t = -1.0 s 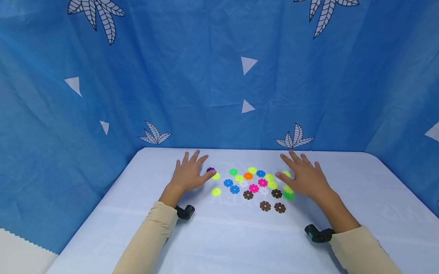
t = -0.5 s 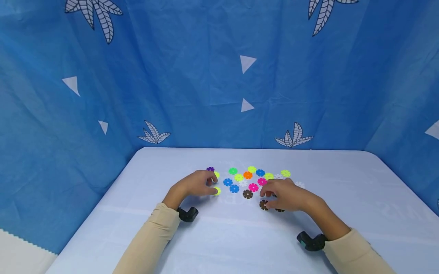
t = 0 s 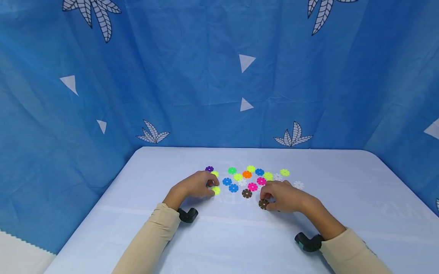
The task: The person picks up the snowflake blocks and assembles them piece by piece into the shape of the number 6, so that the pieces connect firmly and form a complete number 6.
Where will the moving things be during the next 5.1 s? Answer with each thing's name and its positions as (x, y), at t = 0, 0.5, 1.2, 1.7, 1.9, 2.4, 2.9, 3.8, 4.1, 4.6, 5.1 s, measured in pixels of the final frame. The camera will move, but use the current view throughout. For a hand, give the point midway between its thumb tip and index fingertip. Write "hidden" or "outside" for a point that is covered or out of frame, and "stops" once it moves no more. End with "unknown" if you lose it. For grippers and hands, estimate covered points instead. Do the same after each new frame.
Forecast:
neon yellow snowflake block: (216, 190) (219, 195) (235, 205) (238, 208) (238, 208) (238, 210) (238, 211) (236, 209) stops
brown snowflake block: (263, 204) (262, 203) (248, 201) (246, 204) (246, 203) (246, 207) (245, 208) (243, 203) stops
left hand: (216, 193) (218, 196) (236, 206) (238, 209) stops
right hand: (264, 209) (262, 208) (252, 205) (249, 208) (250, 208) (250, 212) (248, 214) (248, 200) (246, 196) (249, 198) (251, 195)

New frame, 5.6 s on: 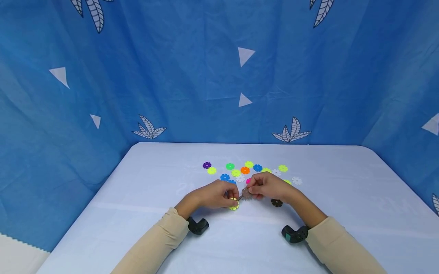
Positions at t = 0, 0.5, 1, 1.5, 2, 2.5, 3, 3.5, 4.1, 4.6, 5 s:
brown snowflake block: (276, 202) (276, 202) (276, 202) (276, 202) (276, 202) (276, 202) (276, 201) (274, 198) (254, 190) (249, 192) (248, 191)
left hand: (237, 206) (237, 207) (237, 207) (238, 207) (240, 204) (238, 200) (237, 199) stops
right hand: (249, 192) (249, 192) (248, 193) (246, 195) (245, 196) (244, 196) (275, 203) (274, 200) (256, 193) (253, 194) (252, 194)

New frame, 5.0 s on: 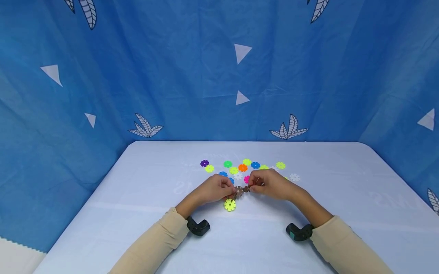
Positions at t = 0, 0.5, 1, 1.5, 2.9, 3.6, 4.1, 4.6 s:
brown snowflake block: hidden hidden hidden hidden hidden (270, 184) (265, 186) (255, 190)
right hand: (250, 192) (249, 194) (250, 195) (251, 196) (251, 195) (272, 189) (267, 186) (258, 189)

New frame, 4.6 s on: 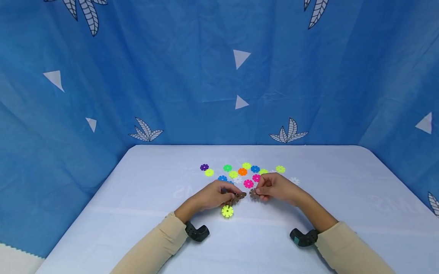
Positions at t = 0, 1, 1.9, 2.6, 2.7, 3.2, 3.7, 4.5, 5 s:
neon yellow snowflake block: (228, 212) (226, 211) (226, 214) (236, 220) stops
brown snowflake block: (230, 205) (229, 204) (229, 207) (235, 212) stops
brown snowflake block: (254, 194) (250, 196) (247, 198) (242, 193) stops
neon yellow snowflake block: (285, 183) (285, 183) (285, 183) (282, 185) (282, 184) (278, 185) (260, 194) (252, 193) (251, 193)
right hand: (257, 193) (253, 195) (251, 197) (284, 186) (285, 186) (280, 185) (262, 193) (257, 197) (255, 198)

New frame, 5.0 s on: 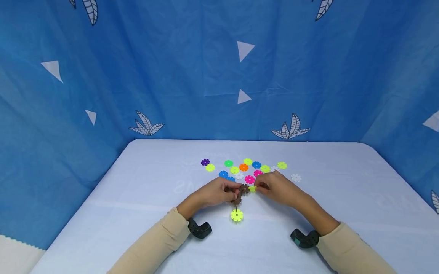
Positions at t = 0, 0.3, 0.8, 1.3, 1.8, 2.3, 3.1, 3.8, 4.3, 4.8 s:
neon yellow snowflake block: (237, 215) (238, 216) (238, 218) (239, 219) (238, 222) (239, 224) (237, 224) (233, 223) (235, 226) (239, 226)
brown snowflake block: (237, 208) (237, 208) (238, 211) (237, 211) (237, 214) (237, 216) (235, 216) (233, 215) (233, 217) (237, 218)
brown snowflake block: (245, 189) (245, 189) (244, 191) (244, 191) (243, 193) (242, 195) stops
green snowflake block: hidden hidden hidden (283, 186) (279, 188) (262, 189) (258, 192) (257, 194) (256, 194) (253, 191)
right hand: (256, 193) (255, 194) (254, 193) (281, 191) (279, 188) (265, 188) (261, 191) (260, 194) (258, 194) (285, 178)

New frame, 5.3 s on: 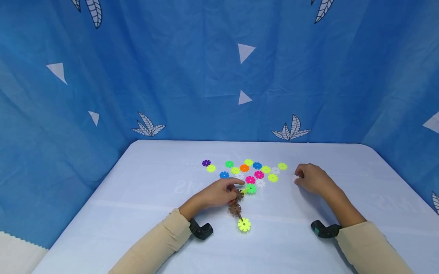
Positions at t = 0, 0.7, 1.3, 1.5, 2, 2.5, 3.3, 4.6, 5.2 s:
neon yellow snowflake block: (244, 225) (243, 225) (246, 227) (245, 227) (246, 228) (249, 229) (252, 230) (249, 234) (254, 230)
brown snowflake block: (240, 217) (240, 217) (241, 220) (240, 220) (242, 221) (244, 221) (245, 222) (242, 228) (246, 225)
brown snowflake block: (235, 209) (235, 209) (235, 211) (236, 211) (237, 213) (238, 214) (239, 216) (235, 222) (237, 219)
brown snowflake block: (237, 202) (236, 202) (237, 204) (237, 204) (238, 205) (239, 206) (239, 208) (233, 213) (235, 212)
brown snowflake block: (239, 195) (239, 195) (240, 197) (239, 197) (240, 199) (239, 199) (240, 201) (231, 205) (231, 204)
neon yellow snowflake block: (245, 191) (245, 191) (244, 192) (245, 192) (245, 193) (244, 193) (245, 193) (235, 198) (234, 197)
green snowflake block: (251, 189) (252, 189) (251, 189) (251, 190) (251, 190) (250, 190) (250, 190) (240, 193) (238, 192)
white snowflake block: (296, 179) (272, 190) (261, 189) (260, 189) (260, 189) (258, 189) (257, 189) (247, 192) (246, 190)
neon yellow snowflake block: (273, 178) (273, 178) hidden hidden hidden hidden hidden (272, 178) (275, 187)
right hand: (297, 182) (274, 191) (263, 194) (262, 194) (262, 196) (261, 197) (259, 196) (275, 184) (276, 188)

